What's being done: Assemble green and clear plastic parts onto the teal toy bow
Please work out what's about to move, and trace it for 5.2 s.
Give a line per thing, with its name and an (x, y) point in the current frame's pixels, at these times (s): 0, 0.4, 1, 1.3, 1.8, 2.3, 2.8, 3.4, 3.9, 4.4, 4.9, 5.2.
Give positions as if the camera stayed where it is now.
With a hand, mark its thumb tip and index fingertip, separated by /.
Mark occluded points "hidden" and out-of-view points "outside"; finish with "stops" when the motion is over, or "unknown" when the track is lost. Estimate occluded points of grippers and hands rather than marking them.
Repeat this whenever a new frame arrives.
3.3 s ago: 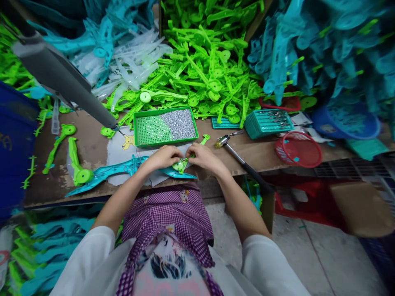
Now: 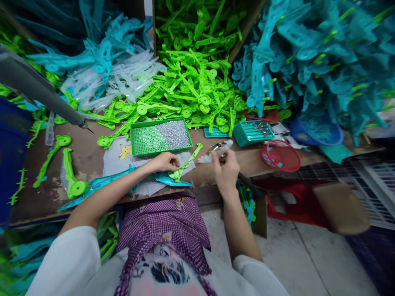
clear plastic blade piece: (217, 152) (198, 172) (190, 161) (191, 160) (196, 158) (189, 171) (200, 165) (195, 165) (195, 166) (232, 163) (230, 166) (204, 161)
left hand: (177, 170)/(179, 168) (176, 170)/(180, 167) (176, 170)/(181, 166) (177, 169)/(186, 164) (177, 169)/(188, 166) (177, 170)/(185, 170) (178, 170)/(184, 172) (176, 168)/(184, 169) (176, 169)/(186, 170) (178, 169)/(186, 170) (178, 169)/(186, 170) (178, 168)/(186, 162)
right hand: (214, 153)/(218, 153) (201, 172)/(197, 171) (187, 165)/(190, 167) (187, 165)/(192, 162) (193, 165)/(194, 163) (193, 177)/(185, 163) (190, 164)/(192, 169) (186, 165)/(189, 170) (186, 165)/(188, 168) (222, 159)/(221, 160) (216, 165)/(216, 162) (199, 161)/(200, 162)

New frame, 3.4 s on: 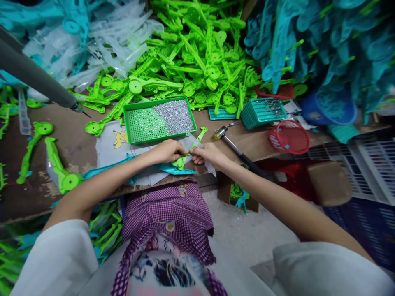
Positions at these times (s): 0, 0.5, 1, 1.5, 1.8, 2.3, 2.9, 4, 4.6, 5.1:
clear plastic blade piece: (199, 151) (199, 152) (244, 148) (239, 151) (210, 147) (197, 149) (196, 149) (193, 154) (191, 159) hidden
left hand: (179, 156)/(186, 156) (178, 156)/(189, 157) (180, 156)/(189, 157) (181, 156)/(189, 157) (181, 156)/(189, 148) (180, 156)/(187, 150) (180, 156)/(188, 149) (180, 156)/(189, 151) (183, 157)/(188, 151) (102, 149)/(94, 137)
right hand: (189, 151)/(192, 156) (189, 151)/(191, 155) (233, 144)/(231, 145) (225, 150)/(223, 147) (206, 147)/(205, 148) (192, 147)/(194, 150) (191, 147)/(200, 147) (204, 138)/(200, 133) (186, 130)/(180, 126) (180, 152)/(174, 147)

